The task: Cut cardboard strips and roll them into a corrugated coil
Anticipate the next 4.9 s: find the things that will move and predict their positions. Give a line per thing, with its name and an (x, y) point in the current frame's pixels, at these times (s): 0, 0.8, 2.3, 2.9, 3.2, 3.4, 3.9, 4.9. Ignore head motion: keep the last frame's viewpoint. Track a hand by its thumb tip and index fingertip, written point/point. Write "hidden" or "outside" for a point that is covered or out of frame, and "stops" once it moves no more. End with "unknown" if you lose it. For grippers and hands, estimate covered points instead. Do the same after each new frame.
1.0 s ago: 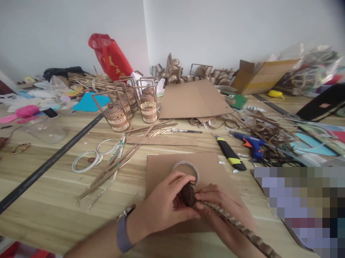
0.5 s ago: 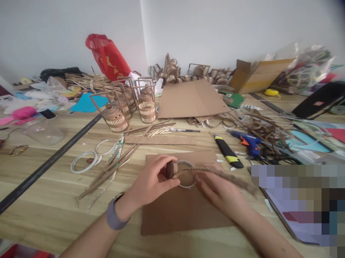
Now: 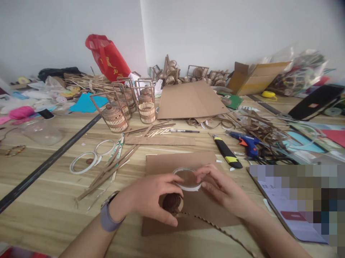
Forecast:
corrugated cardboard coil: (173, 204) (180, 198) (186, 194) (187, 191) (188, 193) (188, 193) (189, 194) (190, 197)
white double-sided tape roll: (187, 179) (176, 171) (179, 171) (173, 172) stops
small white tape piece: hidden hidden (216, 163) (198, 183) (199, 184) (198, 185) (197, 183) (192, 183)
left hand: (180, 230)/(184, 201) (189, 221)/(185, 191) (197, 216)/(192, 187) (199, 207)/(196, 185) (201, 210)/(198, 186) (200, 209)/(199, 186) (200, 209)/(199, 188) (188, 198)/(200, 193)
right hand: (202, 180)/(194, 176) (202, 178)/(198, 169) (214, 162)/(213, 166) (202, 185)/(198, 184) (202, 186)/(197, 182) (200, 186)/(197, 184) (198, 186)/(195, 183) (194, 187)/(191, 182)

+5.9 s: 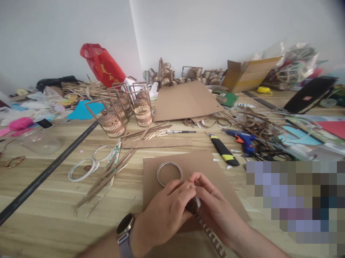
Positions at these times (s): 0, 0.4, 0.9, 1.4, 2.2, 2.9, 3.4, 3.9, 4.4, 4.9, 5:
corrugated cardboard coil: (194, 204) (188, 201) (184, 191) (185, 192) (185, 191) (185, 192) stops
small white tape piece: (197, 202) (192, 194) (188, 186) (187, 185) (188, 185) (186, 185) (187, 186) (187, 186) (206, 165) (229, 167) (229, 167)
left hand: (191, 204)/(199, 188) (188, 204)/(196, 185) (180, 199)/(188, 178) (180, 196)/(187, 178) (182, 200)/(187, 178) (181, 198)/(187, 179) (181, 200)/(187, 179) (181, 199)/(188, 179) (176, 198)/(189, 178) (182, 204)/(189, 182) (181, 204)/(189, 182)
right hand: (191, 183)/(191, 183) (190, 188)/(187, 177) (194, 188)/(194, 184) (193, 188)/(190, 185) (198, 183)/(197, 179) (195, 186)/(193, 188) (197, 188)/(192, 188) (196, 188)/(194, 190) (212, 166)/(213, 163) (233, 154)/(233, 149) (232, 152)/(231, 149)

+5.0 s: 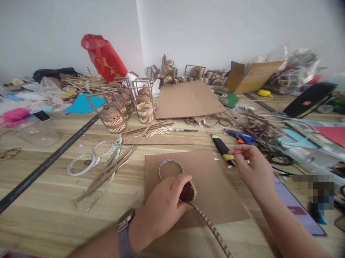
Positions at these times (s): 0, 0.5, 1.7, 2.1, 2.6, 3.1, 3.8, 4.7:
corrugated cardboard coil: (188, 192) (180, 179) (195, 202) (196, 202) (191, 194) (185, 185) (185, 183) (187, 187)
left hand: (183, 201)/(192, 179) (177, 192)/(181, 167) (198, 208)/(199, 193) (193, 204)/(196, 202) (183, 194)/(195, 186) (192, 201)/(185, 170) (189, 193)/(188, 172) (185, 189)/(189, 174)
right hand: (235, 152)/(234, 149) (208, 178)/(206, 176) (203, 187)/(205, 192) (195, 186)/(199, 191) (191, 184)/(205, 198) (190, 180)/(197, 194) (189, 183)/(200, 192) (194, 182)/(193, 187)

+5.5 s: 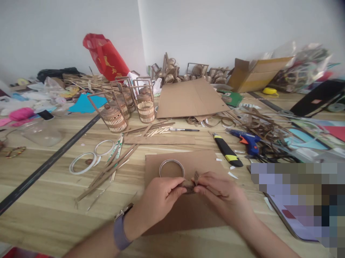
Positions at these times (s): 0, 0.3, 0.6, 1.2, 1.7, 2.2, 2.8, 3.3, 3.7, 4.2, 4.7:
corrugated cardboard coil: (187, 186) (187, 189) (186, 185) (189, 188) (186, 184) (188, 182) (188, 189) (170, 166) (170, 171) (181, 231) (186, 222)
white double-sided tape roll: (171, 171) (171, 171) (171, 171) (171, 171) (171, 171) (171, 171) (171, 171) (171, 171) (174, 175) (199, 199) (194, 183)
left hand: (184, 187)/(188, 192) (184, 193)/(188, 196) (185, 187)/(190, 179) (183, 191)/(191, 189) (182, 186)/(187, 173) (185, 195)/(188, 169) (194, 200)/(190, 171) (178, 178)/(174, 156) (177, 188)/(173, 154) outside/(197, 235) outside/(202, 215)
right hand: (196, 185)/(192, 189) (194, 189)/(187, 191) (195, 185)/(192, 188) (194, 189)/(186, 188) (195, 186)/(190, 185) (188, 188)/(193, 190) (190, 204)/(188, 183) (198, 177)/(188, 173) (190, 181)/(176, 172) (208, 186)/(201, 181) (209, 182)/(205, 174)

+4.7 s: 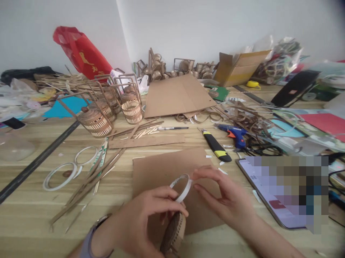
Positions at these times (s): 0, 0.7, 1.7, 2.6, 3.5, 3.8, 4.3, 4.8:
corrugated cardboard coil: (174, 234) (175, 210) (174, 201) (176, 192) (177, 196) stops
white double-sided tape roll: (180, 190) (166, 173) (163, 172) (165, 167) stops
small white tape piece: hidden hidden (204, 162) (184, 195) stops
left hand: outside/(190, 222) (178, 231)/(181, 193) (176, 218)/(179, 187) (183, 208)/(178, 178) (187, 213)/(180, 182) (184, 212)/(181, 181) (181, 210)/(179, 181) (179, 207)/(182, 183)
right hand: (198, 183)/(193, 176) (199, 180)/(192, 172) (201, 163)/(207, 157) (188, 192)/(187, 176) (184, 196)/(188, 173) (184, 199)/(188, 174) (184, 199)/(182, 189) (188, 198)/(185, 189)

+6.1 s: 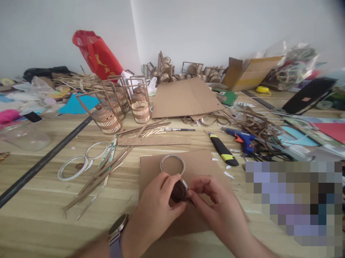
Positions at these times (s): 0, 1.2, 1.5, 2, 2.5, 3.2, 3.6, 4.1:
small white tape piece: (185, 185) (186, 185) (184, 184) (187, 187) (221, 159) (228, 168) stops
left hand: (175, 198)/(181, 178) (176, 197)/(181, 178) (175, 197)/(180, 179) (177, 199)/(182, 180) (177, 201)/(185, 181) (181, 202)/(184, 180) (179, 200)/(184, 177) (183, 201)/(187, 181)
right hand: (190, 189)/(190, 188) (194, 189)/(189, 188) (194, 192)/(190, 189) (197, 193)/(193, 191) (229, 159)/(228, 155) (231, 161)/(228, 164) (199, 202)/(196, 203) (200, 197)/(199, 205)

